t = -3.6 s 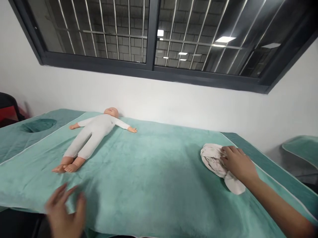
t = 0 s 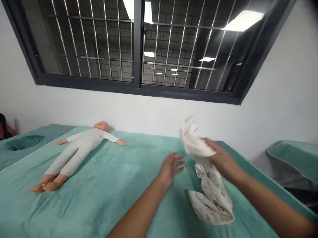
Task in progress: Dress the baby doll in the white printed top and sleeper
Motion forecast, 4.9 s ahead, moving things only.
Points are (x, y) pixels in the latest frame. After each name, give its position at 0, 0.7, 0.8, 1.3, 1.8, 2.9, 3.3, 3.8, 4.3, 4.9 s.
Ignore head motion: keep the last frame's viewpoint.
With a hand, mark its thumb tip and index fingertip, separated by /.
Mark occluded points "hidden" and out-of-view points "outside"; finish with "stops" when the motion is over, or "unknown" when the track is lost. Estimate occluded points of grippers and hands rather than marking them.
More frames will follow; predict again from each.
white printed baby top: (193, 140) (149, 167) (143, 171) (133, 163) (134, 166) (134, 176) (138, 172) (139, 164) (139, 155) (140, 154)
white printed sleeper: (213, 195) (210, 179) stops

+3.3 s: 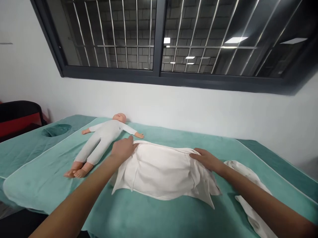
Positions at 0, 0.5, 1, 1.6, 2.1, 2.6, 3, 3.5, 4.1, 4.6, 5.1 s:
white printed baby top: (163, 171) (161, 160) (160, 151) (161, 150) (160, 150) (160, 150) (160, 150) (160, 146) (160, 148) (160, 150) (160, 156)
left hand: (137, 143)/(131, 144) (150, 140)/(149, 138) (153, 141)/(152, 133) (154, 141)/(154, 133) (154, 143)/(153, 134) (155, 143)/(153, 134) (156, 141)/(152, 136) (153, 164)/(156, 157) (142, 161)/(143, 164) (142, 166)/(145, 169) (124, 143)/(124, 144)
right hand: (191, 154)/(192, 158) (172, 146)/(171, 141) (166, 145)/(169, 135) (168, 143)/(171, 135) (166, 143)/(172, 134) (164, 142)/(172, 136) (165, 141)/(171, 137) (160, 156)/(159, 149) (173, 161)/(173, 164) (173, 164)/(175, 169) (148, 149)/(148, 145)

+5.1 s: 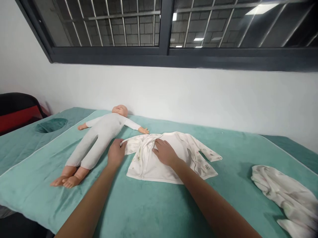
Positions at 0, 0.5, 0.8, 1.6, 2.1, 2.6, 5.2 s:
baby doll: (104, 129) (104, 129) (104, 129) (104, 129) (104, 129) (104, 129) (110, 127)
white printed baby top: (169, 157) (169, 155) (169, 156) (170, 158) (170, 156) (174, 156) (151, 160)
left hand: (125, 142)/(125, 143) (120, 135)/(121, 132) (120, 138)/(122, 133) (149, 148)/(148, 146) (146, 143)/(146, 140) (202, 183)/(200, 170) (101, 126)/(110, 127)
right hand: (154, 149)/(153, 143) (147, 145)/(150, 136) (146, 148)/(148, 143) (199, 163)/(201, 166) (210, 155)/(212, 154) unknown

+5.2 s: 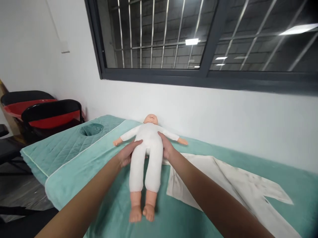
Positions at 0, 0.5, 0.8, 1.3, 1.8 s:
baby doll: (148, 142) (238, 194) (243, 197) (231, 192) (222, 176)
white printed baby top: (216, 184) (216, 184) (216, 184) (216, 184) (199, 196)
left hand: (143, 140)/(147, 141) (238, 198)/(216, 175) (237, 200)/(222, 184) (175, 209)/(184, 203) (193, 176)/(198, 171)
right hand: (158, 133)/(152, 136) (246, 176)/(226, 175) (251, 184)/(234, 183) (244, 181)/(240, 180) (181, 162)/(185, 160)

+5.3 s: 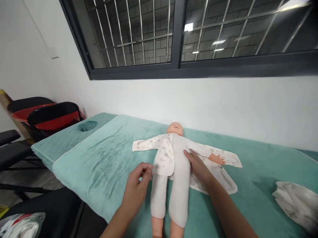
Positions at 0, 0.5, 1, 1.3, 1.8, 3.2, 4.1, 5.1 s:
white printed baby top: (165, 155) (165, 155) (205, 174) (197, 173) (196, 170) (176, 156) (166, 153) (166, 153)
white printed sleeper: (298, 204) (298, 204) (298, 204) (298, 204) (298, 204) (298, 204) hidden outside
left hand: (151, 169)/(155, 171) (116, 208)/(120, 204) (198, 150)/(204, 141) (194, 149)/(198, 145) (188, 144)/(194, 142) (167, 132)/(170, 134) unknown

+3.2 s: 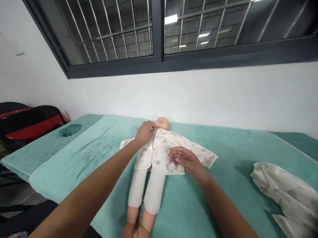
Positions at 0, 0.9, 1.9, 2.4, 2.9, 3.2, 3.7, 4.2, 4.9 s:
white printed baby top: (161, 152) (151, 151) stops
white printed sleeper: (288, 195) hidden (287, 215) (258, 218) outside outside (100, 224) (98, 236) (109, 219)
right hand: (175, 157)/(170, 151) (162, 181)/(160, 176) (305, 231)/(302, 219) (275, 189)/(272, 193) unknown

